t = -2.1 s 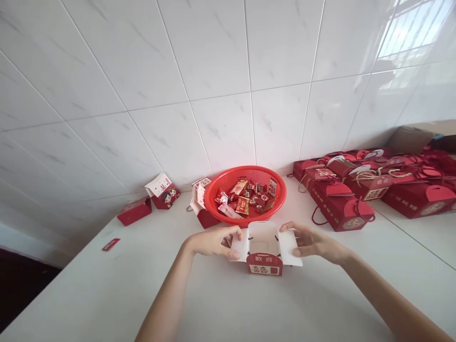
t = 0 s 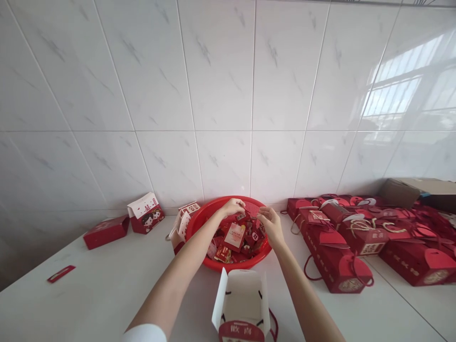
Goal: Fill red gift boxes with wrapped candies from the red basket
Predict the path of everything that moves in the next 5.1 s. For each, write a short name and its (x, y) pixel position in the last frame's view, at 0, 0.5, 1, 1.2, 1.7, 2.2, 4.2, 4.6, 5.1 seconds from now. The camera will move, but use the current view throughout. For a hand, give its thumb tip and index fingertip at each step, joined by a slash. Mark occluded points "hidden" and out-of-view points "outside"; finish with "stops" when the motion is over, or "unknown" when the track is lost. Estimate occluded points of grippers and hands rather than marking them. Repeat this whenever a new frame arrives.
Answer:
bunch of red wrapped candies: (259, 218) (252, 216) (257, 212) (259, 211) (262, 210) (262, 212) (270, 210) (268, 211) (257, 213)
left hand: (246, 214)/(244, 208) (249, 213)/(239, 216) (247, 227)/(244, 225) (248, 231)/(248, 226) (240, 220)/(244, 205) (242, 212)/(246, 211) unknown
right hand: (257, 214)/(259, 210) (250, 215)/(254, 213) (256, 212)/(262, 212) (260, 209)/(265, 211) (261, 210)/(264, 211) (263, 209)/(266, 211) (274, 207)/(273, 210) (272, 208)/(269, 209) (259, 215)/(258, 213)

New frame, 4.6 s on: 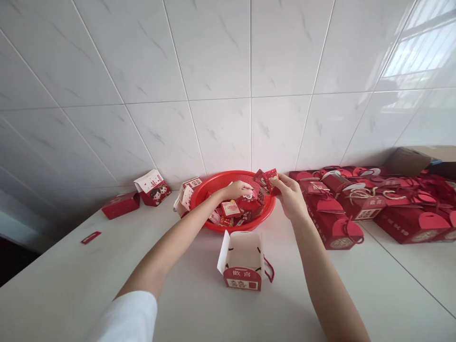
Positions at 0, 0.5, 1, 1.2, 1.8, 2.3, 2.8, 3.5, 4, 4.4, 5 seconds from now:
bunch of red wrapped candies: (266, 181) (255, 184) (257, 185) (256, 184) (262, 183) (262, 184) (262, 185) (247, 208) (241, 244) (233, 261) (233, 261)
small red wrapped candy: hidden hidden hidden hidden hidden (227, 210) (232, 205) (232, 244) (217, 250) (216, 252) (231, 225)
left hand: (253, 195)/(251, 198) (249, 185)/(251, 180) (221, 223)/(217, 221) (229, 220)/(233, 220) (212, 220)/(220, 217) (226, 217)/(236, 214) (231, 209)/(236, 197) (232, 242)/(243, 235) (219, 244)/(228, 247) (220, 245)/(227, 249) (229, 229)/(232, 229)
right hand: (269, 177)/(267, 179) (256, 185)/(256, 183) (258, 183)/(257, 181) (258, 184)/(258, 181) (265, 181)/(265, 180) (265, 181)/(264, 181) (264, 183)/(264, 182) (251, 206)/(252, 210) (240, 241)/(243, 250) (239, 231)/(236, 234) (232, 234)/(232, 231)

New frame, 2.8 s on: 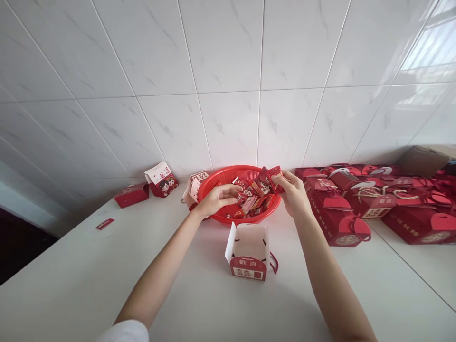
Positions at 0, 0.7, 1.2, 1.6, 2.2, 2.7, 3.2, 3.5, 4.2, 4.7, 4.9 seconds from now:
bunch of red wrapped candies: (269, 179) (255, 200) (249, 234) (241, 250) stops
small red wrapped candy: (239, 198) (238, 234) (224, 239) (224, 241) (238, 216) (244, 213) (247, 213) (249, 210) (250, 227) (254, 249) hidden
left hand: (238, 201)/(242, 190) (239, 233)/(249, 227) (227, 233)/(234, 237) (227, 234)/(234, 239) (236, 220)/(239, 220) (243, 213)/(247, 210) (247, 219)/(250, 212) (247, 217)/(248, 204) (238, 213)/(241, 209) (237, 233)/(239, 232) (238, 234)/(241, 231)
right hand: (271, 176)/(271, 176) (259, 198)/(259, 202) (248, 231)/(250, 240) (247, 222)/(244, 225) (240, 225)/(240, 222) (242, 220)/(248, 213) (246, 216)/(250, 216) (248, 217)/(249, 207) (253, 228)/(250, 224) (260, 227)/(253, 227) (261, 239)/(257, 236)

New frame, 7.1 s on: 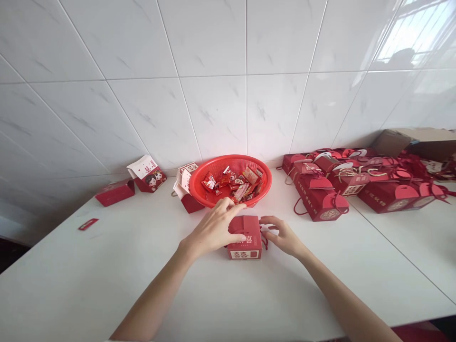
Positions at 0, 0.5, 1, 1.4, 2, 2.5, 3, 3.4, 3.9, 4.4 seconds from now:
red gift box with red cord handles: (244, 237) (245, 239) (245, 239) (253, 240) (253, 239) (260, 226) (260, 225) (265, 221) (268, 222) (265, 226)
left hand: (242, 235)/(247, 209) (245, 237)/(247, 227) (247, 239)/(248, 225) (252, 233)/(253, 229) (243, 217)/(255, 208) (252, 201)/(260, 197) (253, 209)/(266, 195) (265, 216)/(259, 192) (262, 217)/(264, 210) (261, 217)/(263, 218)
right hand: (263, 231)/(258, 224) (263, 239)/(260, 236) (268, 216)/(270, 218) (253, 224)/(250, 226) (252, 219)/(250, 221) (254, 202)/(250, 196) (256, 202)/(252, 197) (262, 198)/(257, 193) (261, 200)/(259, 194) (265, 207)/(259, 203)

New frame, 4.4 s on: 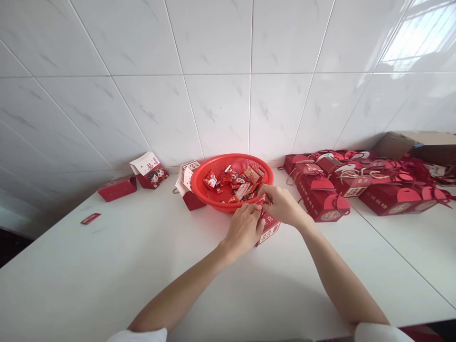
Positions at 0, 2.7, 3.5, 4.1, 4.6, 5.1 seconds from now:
red gift box with red cord handles: (265, 224) (369, 199) stops
red gift box with tan rope handles: (190, 170) (190, 170) (190, 170) (172, 156) (151, 141) (240, 260)
left hand: (261, 216)/(263, 217) (256, 239)/(243, 244) unknown
right hand: (265, 206)/(260, 202) (362, 171)/(363, 172) (269, 230)/(268, 237) (260, 234)/(261, 241) (259, 230)/(260, 235) (246, 239)/(273, 233)

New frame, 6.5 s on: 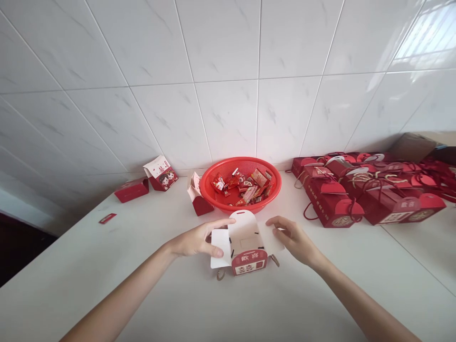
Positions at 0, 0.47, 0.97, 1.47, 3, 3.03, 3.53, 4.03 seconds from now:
bunch of red and orange wrapped candies: hidden hidden (261, 177) (259, 175) (263, 174) (263, 174) (263, 172) (273, 171)
left hand: (224, 256)/(237, 221) (227, 266)/(237, 226) (229, 211)/(235, 203) (259, 202)/(264, 196) (250, 179)/(249, 172) (251, 178)/(249, 173) (257, 172)/(255, 172) unknown
right hand: (271, 228)/(267, 228) (266, 270)/(256, 224) (269, 209)/(261, 195) (260, 169)/(260, 170) (259, 169)/(261, 168) (258, 169)/(261, 168) (258, 167)/(259, 167) (268, 163)/(271, 164)

